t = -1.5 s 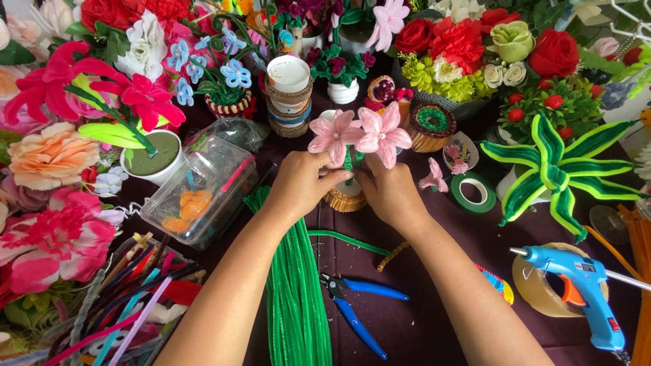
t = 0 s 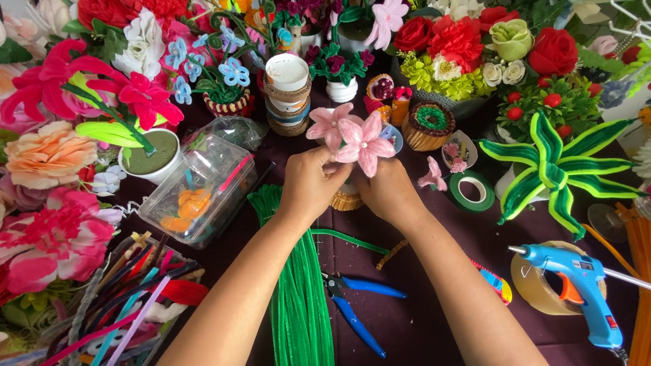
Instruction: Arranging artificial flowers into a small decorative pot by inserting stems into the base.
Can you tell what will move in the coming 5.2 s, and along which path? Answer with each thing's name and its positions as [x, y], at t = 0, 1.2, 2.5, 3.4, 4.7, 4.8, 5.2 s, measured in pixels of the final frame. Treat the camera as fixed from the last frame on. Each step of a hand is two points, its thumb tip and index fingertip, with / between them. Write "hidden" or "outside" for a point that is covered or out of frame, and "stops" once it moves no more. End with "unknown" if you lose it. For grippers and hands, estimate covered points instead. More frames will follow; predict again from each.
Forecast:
pink pipe-cleaner flower with green stem: [364, 142] [355, 142] [356, 125] [364, 145] [363, 138] [361, 139] [363, 153]

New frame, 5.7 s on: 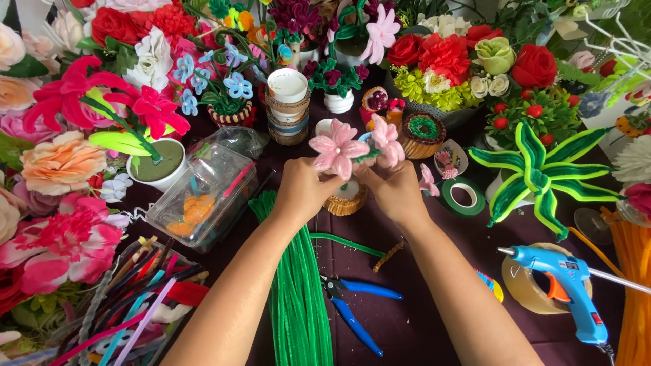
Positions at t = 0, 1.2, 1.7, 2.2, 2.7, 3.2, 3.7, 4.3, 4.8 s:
pink pipe-cleaner flower with green stem: [384, 143] [378, 137] [374, 129] [382, 129] [371, 129] [365, 129] [370, 127] [400, 123] [427, 88]
pink pipe-cleaner flower with green stem: [339, 149] [331, 139] [347, 173] [357, 168] [350, 137] [335, 136] [331, 138] [337, 134] [300, 137]
left hand: [344, 173]/[333, 182] [342, 179]/[339, 177] [343, 175]/[339, 179] [344, 178]/[335, 184] [345, 182]/[342, 162] [342, 182]/[342, 169] [345, 176]/[340, 170] [344, 179]/[346, 177] [324, 203]/[302, 209]
right hand: [345, 163]/[349, 173] [346, 168]/[348, 168] [350, 174]/[348, 172] [358, 181]/[359, 180] [360, 175]/[356, 168] [345, 164]/[346, 163] [349, 173]/[353, 168] [361, 167]/[365, 163] [398, 149]/[388, 137]

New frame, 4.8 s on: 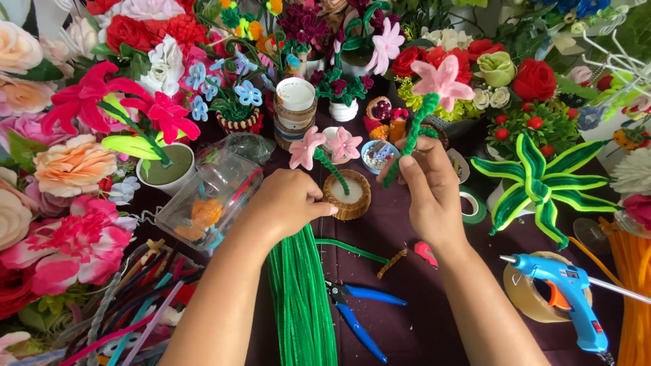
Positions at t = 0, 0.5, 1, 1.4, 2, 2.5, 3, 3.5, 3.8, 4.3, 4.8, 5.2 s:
pink pipe-cleaner flower with green stem: [432, 100] [343, 126] [273, 82] [240, 75] [275, 116] [327, 142] [321, 145] [322, 117] [342, 123] [347, 133] [348, 140] [318, 125]
pink pipe-cleaner flower with green stem: [313, 153] [313, 153] [321, 150] [344, 162] [347, 157] [344, 166] [366, 148] [392, 117] [391, 118] [385, 120] [386, 123] [349, 100]
left hand: [330, 209]/[308, 215] [365, 170]/[370, 162] [293, 126]/[301, 116] [269, 113]/[274, 102] [284, 140]/[293, 137] [337, 191]/[323, 175] [330, 195]/[323, 174] [329, 147]/[340, 138] [356, 159]/[364, 146] [365, 166]/[370, 151] [371, 170]/[368, 157] [355, 152]/[356, 138]
right hand: [403, 158]/[394, 146] [361, 187]/[350, 186] [340, 190]/[342, 176] [350, 188]/[355, 188] [354, 184]/[362, 189] [358, 187]/[363, 194] [358, 172]/[353, 175] [396, 155]/[379, 161] [372, 170]/[370, 184] [370, 170]/[374, 161] [373, 174]/[376, 169] [347, 182]/[330, 174]

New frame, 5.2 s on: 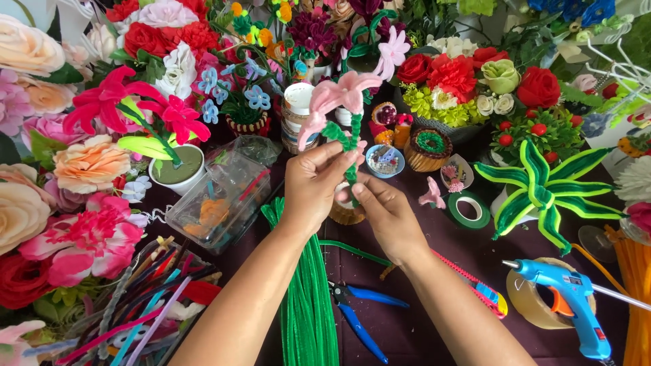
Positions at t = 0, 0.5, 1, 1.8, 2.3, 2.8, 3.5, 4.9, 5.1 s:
pink pipe-cleaner flower with green stem: [323, 128] [315, 126] [309, 125] [320, 129] [371, 138] [384, 175] [385, 184] stops
pink pipe-cleaner flower with green stem: [353, 104] [341, 97] [333, 96] [345, 100] [393, 110] [406, 168] [404, 177] stops
short green pipe cleaner: [355, 250] [355, 250] [355, 250] [355, 250] [355, 250] [355, 250] hidden [336, 248] [319, 261]
left hand: [358, 154]/[360, 140] [353, 149]/[352, 137] [353, 146]/[350, 137] [357, 151]/[356, 140] [382, 177]/[382, 161] [314, 138]/[315, 119] [314, 243]/[313, 234] [313, 200]/[316, 200] [311, 216]/[310, 226]
right hand: [351, 183]/[334, 176] [340, 190]/[328, 190] [346, 192]/[342, 194] [347, 185]/[343, 179] [392, 180]/[389, 176] [394, 214]/[399, 211] [342, 244]/[342, 240] [330, 271]/[332, 275] [313, 281]/[323, 286]

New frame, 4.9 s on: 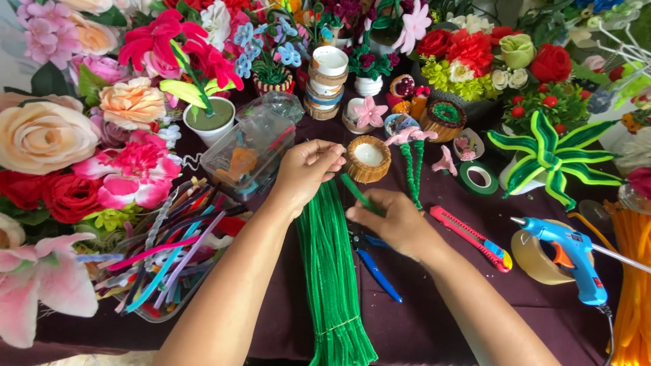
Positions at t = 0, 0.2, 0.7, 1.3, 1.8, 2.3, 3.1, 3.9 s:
small pink pipe-cleaner blossom: [445, 162] [445, 162] [445, 162] [445, 162] [445, 162] hidden hidden [387, 160]
short green pipe cleaner: [360, 195] [340, 210] [350, 218] [402, 181] [397, 226] stops
long green pipe cleaner: hidden hidden hidden [388, 214] [362, 197] [419, 239] [439, 146] [436, 180]
left hand: [342, 149]/[343, 151] [339, 162]/[336, 175] [322, 228]/[324, 217] [355, 141]/[363, 134] [362, 161]/[372, 150] [409, 155]/[417, 149] [381, 146]/[386, 135] [391, 170]/[395, 164]
right hand: [353, 215]/[354, 220] [335, 228]/[343, 235] [340, 230]/[347, 236] [379, 195]/[376, 200] [377, 159]/[360, 153] [436, 138]/[415, 143] [441, 168]/[450, 166] [410, 176]/[406, 172]

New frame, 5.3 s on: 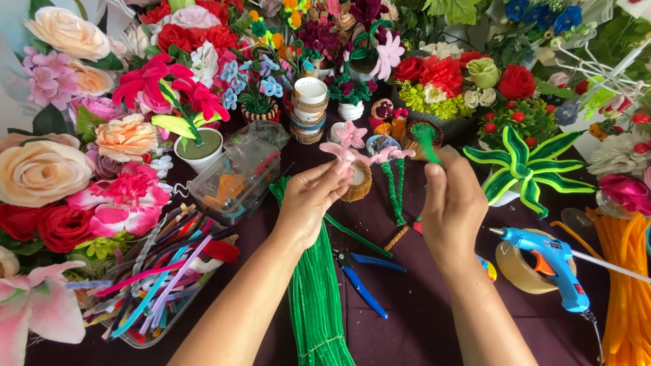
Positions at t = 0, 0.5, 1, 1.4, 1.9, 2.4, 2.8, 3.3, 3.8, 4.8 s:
small pink pipe-cleaner blossom: [341, 154] [361, 166] [370, 171] [366, 173] [366, 181] [355, 223] [357, 204] [364, 182] [354, 175] [363, 179]
long green pipe cleaner: [428, 148] [388, 197] [393, 196] [392, 196] [395, 193] [382, 212] [384, 202] [377, 198] [371, 194] [376, 196]
left hand: [343, 168]/[348, 159] [359, 177]/[359, 165] [368, 186]/[366, 175] [363, 176]/[365, 173] [355, 184]/[358, 183] [351, 221]/[346, 227] [352, 201]/[358, 204] [363, 196]/[364, 189] [355, 187]/[359, 191] [364, 192]/[366, 195]
right hand: [436, 164]/[431, 158] [365, 187]/[366, 183] [369, 182]/[375, 186] [365, 185]/[371, 187] [375, 183]/[373, 183] [362, 221]/[353, 206] [366, 207]/[362, 204] [369, 192]/[366, 193] [382, 181]/[372, 175] [377, 190]/[378, 192]

